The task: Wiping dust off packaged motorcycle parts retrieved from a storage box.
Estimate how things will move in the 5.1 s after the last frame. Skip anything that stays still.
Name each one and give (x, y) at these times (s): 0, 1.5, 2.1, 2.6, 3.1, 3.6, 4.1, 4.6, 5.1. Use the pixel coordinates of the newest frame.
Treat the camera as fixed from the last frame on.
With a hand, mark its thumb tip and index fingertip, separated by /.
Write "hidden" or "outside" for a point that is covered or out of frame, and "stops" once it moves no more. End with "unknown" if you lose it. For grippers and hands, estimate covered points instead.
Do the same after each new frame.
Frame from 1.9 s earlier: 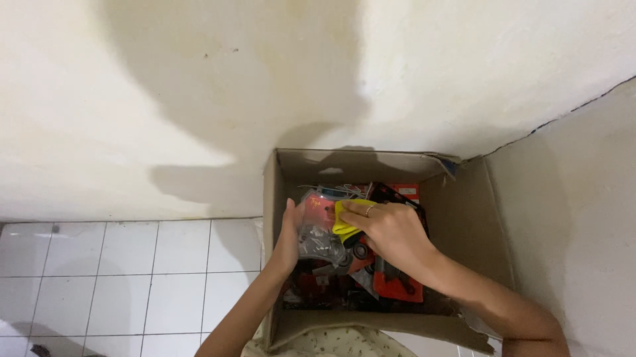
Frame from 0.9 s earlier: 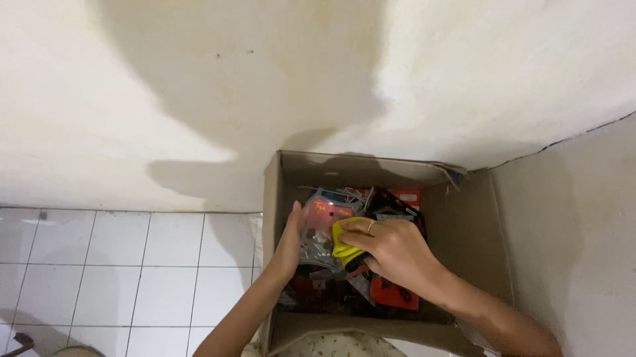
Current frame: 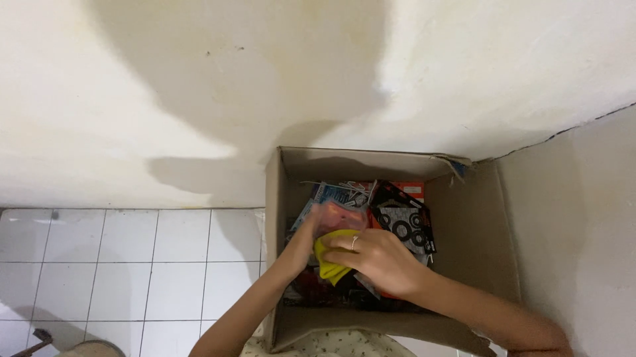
yellow and black cloth: (335, 255) (357, 224) (353, 234) (354, 239) (353, 246) (339, 275) (355, 236) (363, 238) (343, 277)
clear parts packet with red header: (338, 228) (329, 240) (337, 254) (337, 262) (336, 258) (337, 244) (329, 245) (333, 247) (338, 239)
left hand: (315, 207)/(350, 216) (319, 203)/(333, 199) (328, 214)/(348, 209) (328, 221)/(353, 215) (321, 221)/(349, 213) (319, 211)/(351, 206) (315, 206)/(347, 200) (318, 207)/(347, 199) (321, 208)/(330, 207)
right hand: (347, 258)/(328, 255) (369, 233)/(351, 212) (359, 239)/(349, 215) (360, 240)/(350, 218) (361, 249)/(348, 228) (354, 267)/(338, 254) (370, 248)/(355, 225) (380, 241)/(361, 229) (363, 272)/(333, 262)

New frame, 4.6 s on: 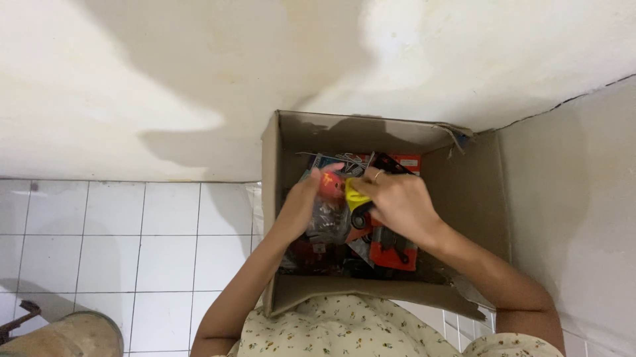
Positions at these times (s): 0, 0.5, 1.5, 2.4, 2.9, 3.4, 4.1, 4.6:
yellow and black cloth: (359, 201) (338, 239) (363, 198) (372, 205) (370, 201) (359, 221) (358, 220) (358, 252)
clear parts packet with red header: (329, 206) (334, 200) (322, 186) (331, 190) (333, 198) (335, 208) (335, 208) (333, 196)
left hand: (314, 165)/(344, 159) (317, 167)/(326, 170) (305, 160)/(314, 148) (321, 184)/(320, 161) (328, 193)/(332, 166) (346, 227)/(345, 175) (343, 208)/(342, 173) (300, 175)/(335, 163)
right hand: (375, 204)/(356, 193) (358, 234)/(329, 223) (373, 204)/(361, 178) (365, 178)/(385, 182) (363, 181)/(380, 173) (351, 205)/(362, 199) (354, 198)/(367, 203) (343, 239)/(359, 230)

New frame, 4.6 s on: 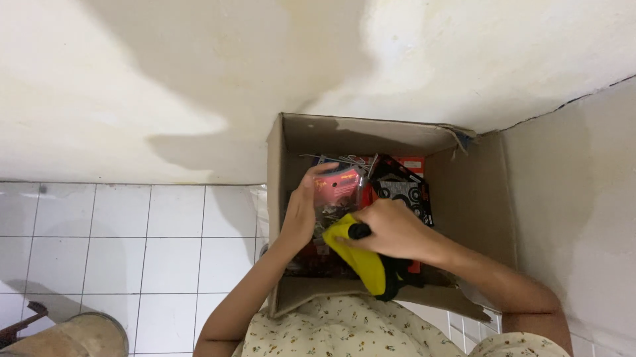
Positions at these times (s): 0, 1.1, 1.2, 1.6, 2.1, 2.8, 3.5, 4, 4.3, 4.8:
yellow and black cloth: (361, 254) (358, 239) (361, 218) (368, 216) (357, 257) (363, 225) (367, 222) (369, 216) (360, 221) (381, 227)
clear parts packet with red header: (336, 197) (339, 203) (334, 219) (334, 212) (342, 208) (328, 206) (320, 192) (328, 191) (327, 191) (315, 194)
left hand: (303, 176)/(338, 165) (320, 180)/(349, 181) (316, 185)/(350, 191) (313, 181)/(348, 189) (326, 178)/(349, 191) (304, 163)/(344, 178) (286, 176)/(297, 167) (287, 173)/(308, 161) (336, 200)/(304, 153) (284, 201)/(307, 149)
right hand: (346, 240)/(362, 232) (353, 229)/(363, 211) (361, 212)/(370, 196) (367, 206)/(378, 187) (352, 243)/(362, 233) (363, 221)/(371, 206) (361, 209)/(378, 200) (363, 209)/(364, 190) (358, 220)/(362, 208) (374, 210)/(379, 193)

